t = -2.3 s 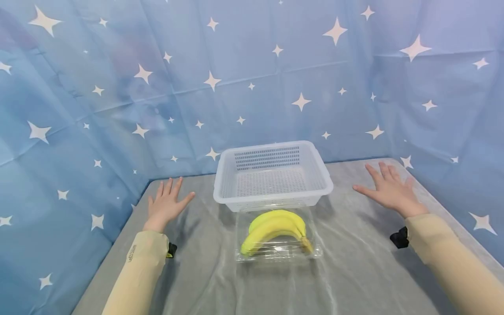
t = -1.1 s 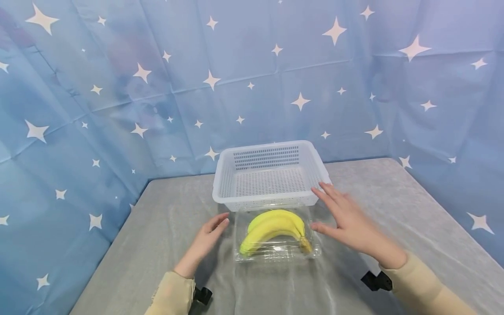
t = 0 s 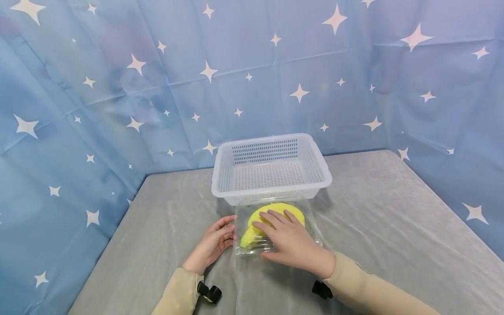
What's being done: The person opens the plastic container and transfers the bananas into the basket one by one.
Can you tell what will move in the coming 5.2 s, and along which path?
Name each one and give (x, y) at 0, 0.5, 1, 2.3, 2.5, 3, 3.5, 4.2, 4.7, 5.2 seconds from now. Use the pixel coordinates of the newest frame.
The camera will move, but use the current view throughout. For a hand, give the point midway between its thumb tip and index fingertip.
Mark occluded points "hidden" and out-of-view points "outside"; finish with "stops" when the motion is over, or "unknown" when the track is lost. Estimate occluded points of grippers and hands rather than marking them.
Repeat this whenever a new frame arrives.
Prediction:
clear plastic clamshell container: (276, 227) (275, 228) (275, 227) (273, 226) (273, 227) (273, 228) (274, 229) (272, 240) (278, 245) (285, 248)
bunch of yellow bananas: (276, 217) (276, 217) (276, 217) (276, 217) (276, 217) (276, 217) (276, 217) (276, 236) (277, 244) (274, 251)
right hand: (263, 241) (259, 240) (259, 238) (274, 237) (285, 237) (295, 230) (293, 212) (304, 195) (327, 193) (342, 203)

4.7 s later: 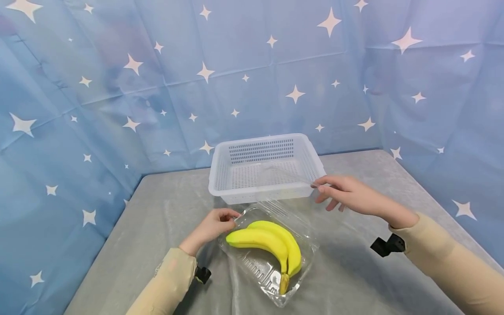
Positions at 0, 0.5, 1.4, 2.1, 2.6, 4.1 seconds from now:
clear plastic clamshell container: (275, 242) (282, 244) (282, 249) (281, 243) (279, 240) (277, 239)
bunch of yellow bananas: (274, 241) (271, 248) (272, 252) (263, 244) stops
left hand: (245, 221) (245, 219) (236, 258) (230, 234) (229, 229) (229, 227)
right hand: (322, 190) (337, 200) (350, 213) (349, 242) (349, 246) (273, 244)

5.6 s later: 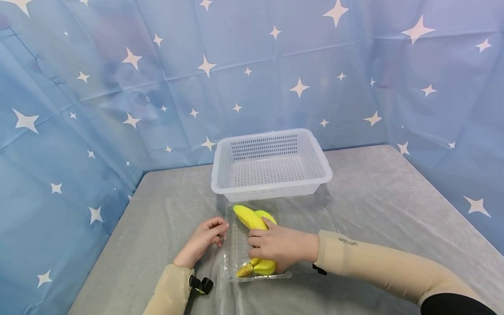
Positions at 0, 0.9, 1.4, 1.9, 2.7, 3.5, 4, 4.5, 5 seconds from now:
bunch of yellow bananas: (261, 239) (260, 236) (258, 233) (257, 224) (259, 215) (261, 202) (263, 188) (262, 179) (262, 173)
right hand: (271, 263) (267, 263) (266, 261) (265, 254) (268, 244) (268, 228) (269, 215) (267, 206) (268, 198)

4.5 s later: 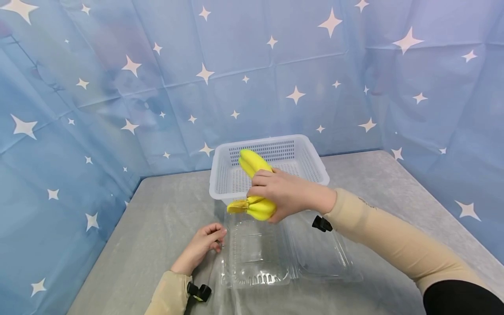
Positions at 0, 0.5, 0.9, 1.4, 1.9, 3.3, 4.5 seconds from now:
bunch of yellow bananas: (260, 184) (261, 178) (260, 171) (259, 163) (262, 159) (266, 165) (269, 175)
right hand: (266, 210) (266, 202) (266, 195) (264, 186) (264, 178) (265, 176) (266, 186)

